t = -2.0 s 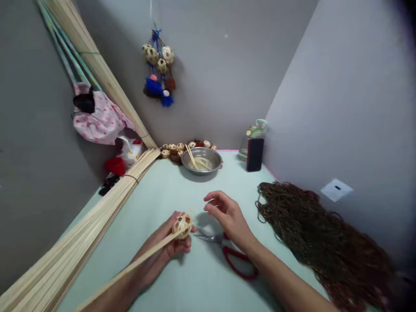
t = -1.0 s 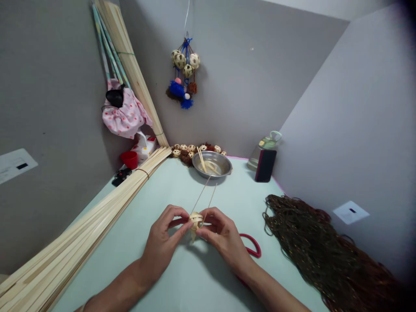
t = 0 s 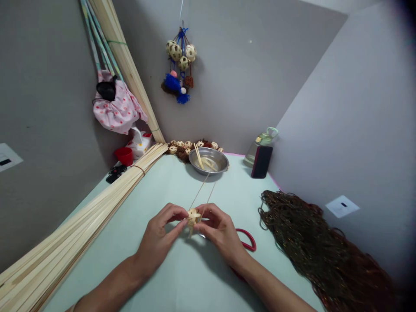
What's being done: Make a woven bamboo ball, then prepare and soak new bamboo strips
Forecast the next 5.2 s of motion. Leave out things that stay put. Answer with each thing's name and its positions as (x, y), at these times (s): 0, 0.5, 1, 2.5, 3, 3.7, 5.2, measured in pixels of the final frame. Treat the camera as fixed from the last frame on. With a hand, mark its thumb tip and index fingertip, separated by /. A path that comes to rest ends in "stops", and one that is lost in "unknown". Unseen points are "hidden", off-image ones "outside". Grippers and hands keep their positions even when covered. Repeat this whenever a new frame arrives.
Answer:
woven bamboo ball: (193, 218) (192, 218) (192, 216) (190, 217) (189, 216) (183, 212) (190, 216)
left hand: (186, 218)/(189, 220) (184, 220)/(188, 221) (184, 219)/(186, 218) (188, 213)/(189, 205) (184, 211)/(191, 201) (189, 218)/(186, 202) (196, 224)/(183, 192)
right hand: (193, 225)/(198, 218) (194, 225)/(195, 219) (196, 223)/(198, 214) (200, 225)/(198, 226) (207, 222)/(202, 224) (206, 216)/(204, 207) (204, 225)/(203, 236)

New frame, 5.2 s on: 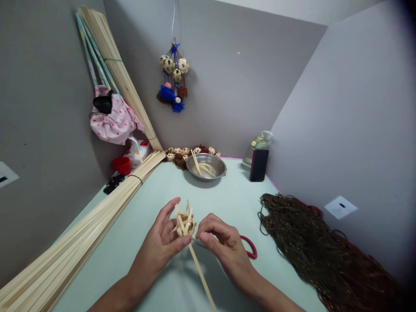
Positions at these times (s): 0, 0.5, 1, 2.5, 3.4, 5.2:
woven bamboo ball: (185, 225) (185, 224) (188, 229) (186, 225) (191, 239) (198, 258)
left hand: (191, 234)/(179, 200) (189, 232)/(183, 207) (192, 244)/(187, 207) (192, 232)/(177, 203) (197, 251)/(197, 218) (192, 257)/(209, 230)
right hand: (199, 234)/(198, 245) (199, 235)/(200, 247) (193, 253)/(201, 265) (189, 238)/(194, 254) (196, 239)/(201, 244) (207, 256)/(187, 246)

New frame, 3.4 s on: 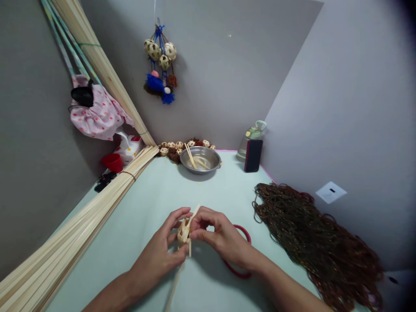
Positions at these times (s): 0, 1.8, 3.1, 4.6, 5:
woven bamboo ball: (184, 231) (189, 250) (178, 222) (172, 222) (174, 225)
left hand: (191, 243)/(190, 211) (183, 249)/(202, 222) (174, 213)/(180, 198) (177, 219)/(180, 211) (176, 217)/(181, 211)
right hand: (189, 231)/(194, 236) (198, 248)/(178, 239) (193, 239)/(184, 236) (179, 241)/(190, 257) (181, 238)/(186, 251)

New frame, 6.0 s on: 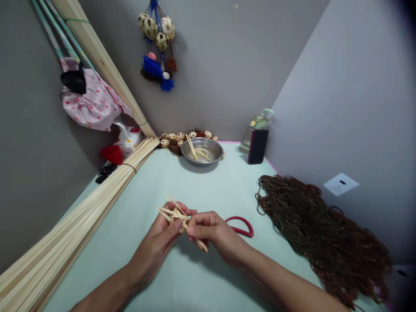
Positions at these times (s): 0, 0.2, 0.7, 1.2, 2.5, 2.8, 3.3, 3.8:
woven bamboo ball: (177, 218) (176, 216) (173, 212) (175, 217) (180, 230) (161, 204) (164, 197) (171, 203)
red-handled scissors: (228, 231) (228, 231) (228, 231) (228, 231) (228, 231) (224, 234) (212, 228) (214, 227)
left hand: (181, 216)/(185, 210) (180, 213)/(184, 208) (171, 203)/(178, 200) (179, 213)/(182, 206) (179, 210)/(193, 214) (156, 190)/(170, 196) (162, 197)/(170, 191) (168, 202)/(176, 198)
right hand: (185, 230)/(192, 240) (182, 225)/(192, 235) (178, 231)/(187, 242) (182, 223)/(189, 235) (209, 194)/(213, 199) (228, 238)/(230, 230) (218, 225)/(214, 220) (248, 152)/(266, 148)

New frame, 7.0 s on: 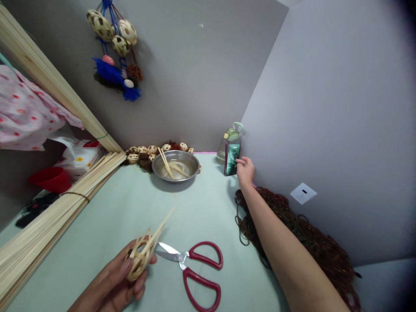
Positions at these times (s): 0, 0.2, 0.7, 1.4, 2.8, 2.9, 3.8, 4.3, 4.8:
woven bamboo ball: (140, 257) (143, 258) (140, 255) (135, 251) (146, 264) (147, 263) (144, 255) (138, 263) (128, 274)
red-handled scissors: (190, 263) (190, 263) (184, 272) (191, 251) (179, 267) (179, 265) (189, 247) (182, 257) (176, 270)
left hand: (135, 256)/(147, 240) (141, 257)/(148, 239) (139, 258)/(143, 236) (134, 258)/(136, 234) (147, 263)/(154, 252) (149, 261)/(153, 256) (140, 261)/(148, 239) (131, 247)/(150, 246) (130, 246)/(138, 273)
right hand: (238, 165)/(240, 156) (240, 157)/(238, 150) (196, 296)/(189, 272) (182, 291)/(177, 244) (166, 303)/(160, 260) (167, 296)/(160, 262) (174, 263)/(175, 241) (168, 280)/(170, 254) (165, 306)/(161, 264)

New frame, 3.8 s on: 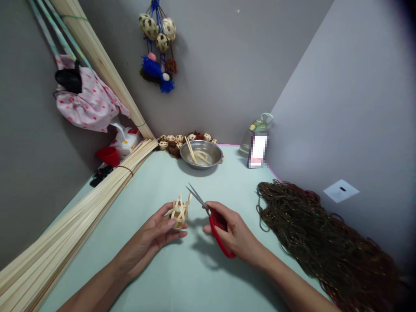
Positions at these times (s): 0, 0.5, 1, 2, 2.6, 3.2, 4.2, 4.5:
woven bamboo ball: (179, 215) (174, 220) (167, 226) (170, 225) (172, 226) (173, 211) (183, 224) (183, 226)
red-handled scissors: (213, 219) (207, 226) (202, 234) (195, 234) (195, 235) (211, 220) (205, 231) (204, 233)
left hand: (177, 217)/(181, 205) (170, 207)/(183, 211) (168, 207)/(174, 227) (170, 208)/(175, 230) (172, 208)/(177, 230) (172, 207)/(179, 205) (188, 228)/(185, 222) (184, 223)/(184, 219)
right hand: (202, 226)/(202, 211) (197, 237)/(198, 219) (194, 254)/(192, 225) (190, 245)/(189, 209) (189, 248)/(187, 216) (202, 226)/(201, 207) (196, 250)/(195, 221) (197, 250)/(194, 222)

